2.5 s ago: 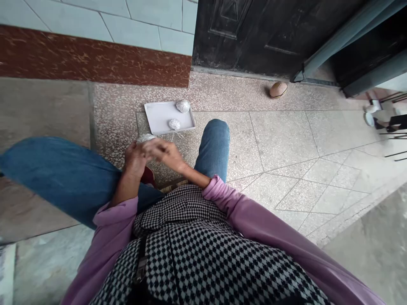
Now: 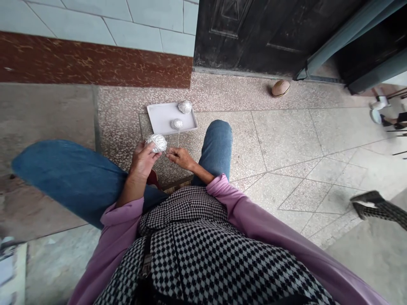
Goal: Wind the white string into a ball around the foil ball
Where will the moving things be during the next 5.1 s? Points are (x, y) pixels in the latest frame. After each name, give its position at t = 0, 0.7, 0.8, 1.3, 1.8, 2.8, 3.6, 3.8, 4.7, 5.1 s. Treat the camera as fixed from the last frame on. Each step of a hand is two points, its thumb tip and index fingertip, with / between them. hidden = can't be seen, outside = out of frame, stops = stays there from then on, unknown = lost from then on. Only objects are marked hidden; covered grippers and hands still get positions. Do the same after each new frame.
large white string ball: (157, 143) (172, 154) (172, 153) (164, 146) (165, 146) (165, 148) (169, 150) (173, 156) (163, 147) (173, 155)
small white string ball: (176, 124) (159, 124) (160, 123) (157, 125) stops
left hand: (157, 141)/(148, 143) (169, 155)/(168, 146) (168, 155)/(168, 146) (162, 150)/(159, 141) (168, 151)/(161, 140) (172, 155)/(166, 142) (172, 152)/(168, 150) (173, 158)/(170, 155) (172, 148)/(164, 145) (170, 151)/(170, 152)
right hand: (161, 155)/(170, 159) (159, 136)/(176, 144) (161, 135)/(176, 144) (162, 145)/(176, 153) (157, 152)/(168, 152) (160, 157)/(170, 156) (156, 139)/(174, 146) (154, 138)/(174, 145) (156, 150)/(172, 155) (155, 137)/(174, 144)

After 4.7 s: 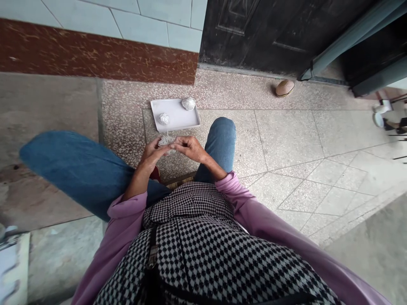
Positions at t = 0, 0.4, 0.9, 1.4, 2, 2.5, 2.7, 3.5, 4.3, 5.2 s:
large white string ball: (167, 142) (176, 150) (166, 141) (170, 148) (178, 155) (151, 135) (137, 131) (142, 133) (156, 139) (171, 144)
left hand: (176, 143)/(168, 140) (174, 146)/(174, 148) (166, 140)/(163, 138) (175, 145)/(169, 146) (178, 152)/(174, 152) (143, 127)/(149, 132) (131, 123)/(134, 131) (138, 126)/(134, 132) (160, 136)/(150, 135) (169, 144)/(168, 139)
right hand: (161, 145)/(176, 150) (159, 131)/(178, 140) (164, 143)/(179, 151) (161, 150)/(178, 154) (159, 134)/(178, 143) (165, 140)/(179, 147) (190, 128)/(197, 131) (257, 110)/(253, 106) (158, 157)/(167, 162) (170, 135)/(181, 145)

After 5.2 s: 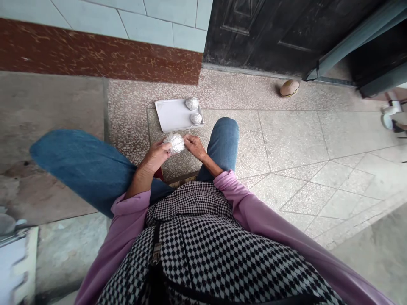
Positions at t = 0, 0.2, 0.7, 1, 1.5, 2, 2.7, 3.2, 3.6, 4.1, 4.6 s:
large white string ball: (174, 143) (168, 140) (177, 147) (174, 143) (165, 139) (177, 148) (174, 145) (163, 139) (179, 147) (174, 146) (169, 140)
left hand: (172, 144)/(172, 139) (167, 139)/(164, 134) (175, 144)/(173, 143) (170, 141)/(171, 140) (166, 138)/(161, 135) (177, 145)/(176, 140) (170, 144)/(173, 138) (168, 139)/(160, 135) (178, 146)/(178, 143) (170, 142)/(173, 140) (169, 140)/(166, 135)
right hand: (174, 135)/(184, 145) (170, 148)/(180, 153) (167, 125)/(181, 137) (169, 133)/(184, 143) (168, 149)/(178, 156) (165, 135)/(182, 141) (171, 132)/(185, 144) (158, 154)/(174, 160) (169, 133)/(186, 141) (170, 127)/(183, 140) (176, 142)/(183, 147)

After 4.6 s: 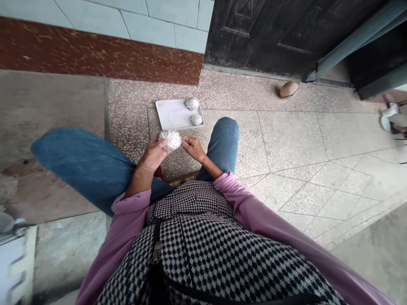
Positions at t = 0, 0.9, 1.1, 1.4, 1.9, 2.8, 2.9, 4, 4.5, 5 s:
large white string ball: (170, 140) (177, 146) (172, 141) (168, 140) (178, 149) (168, 140) (170, 140) (168, 143) (166, 139) (166, 139)
left hand: (169, 139)/(167, 134) (175, 144)/(174, 139) (168, 137)/(170, 134) (172, 140)/(165, 136) (178, 142)/(178, 146) (174, 140)/(165, 135) (175, 142)/(168, 137) (159, 134)/(171, 136) (164, 135)/(164, 134) unknown
right hand: (177, 141)/(183, 146) (171, 129)/(188, 141) (170, 136)/(183, 148) (164, 151)/(178, 158) (168, 131)/(184, 139) (161, 150)/(176, 156) (161, 146)/(177, 153) (163, 127)/(182, 139) (169, 146)/(182, 152) (172, 127)/(181, 138)

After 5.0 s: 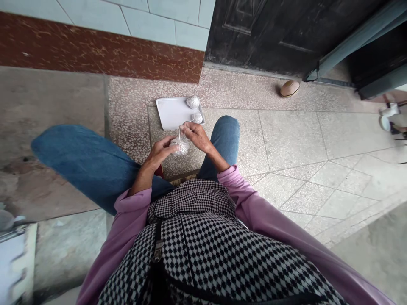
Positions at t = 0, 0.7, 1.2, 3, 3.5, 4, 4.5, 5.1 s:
large white string ball: (167, 137) (168, 137) (178, 147) hidden (176, 143) (167, 137) (178, 146) (174, 141)
right hand: (173, 125)/(182, 137) (165, 147)/(178, 155) (166, 134)/(183, 142) (156, 146)/(173, 153) (173, 127)/(186, 139) (164, 146)/(178, 154) (171, 128)/(185, 139) (177, 132)/(186, 142)

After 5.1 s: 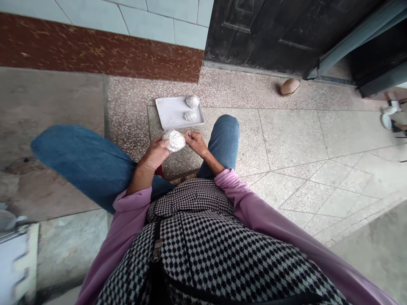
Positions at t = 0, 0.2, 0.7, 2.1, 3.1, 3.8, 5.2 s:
large white string ball: (174, 141) (168, 136) (177, 143) (178, 148) (175, 145) (171, 142) (130, 127)
left hand: (172, 139)/(174, 136) (166, 135)/(167, 131) (177, 139)/(178, 137) (176, 143)/(178, 144) (178, 142)/(176, 138) (163, 131)/(172, 133) (103, 113)/(132, 122)
right hand: (176, 131)/(186, 141) (168, 142)/(178, 151) (168, 128)/(182, 138) (170, 130)/(188, 140) (169, 136)/(184, 143) (171, 133)/(185, 141) (199, 119)/(207, 131)

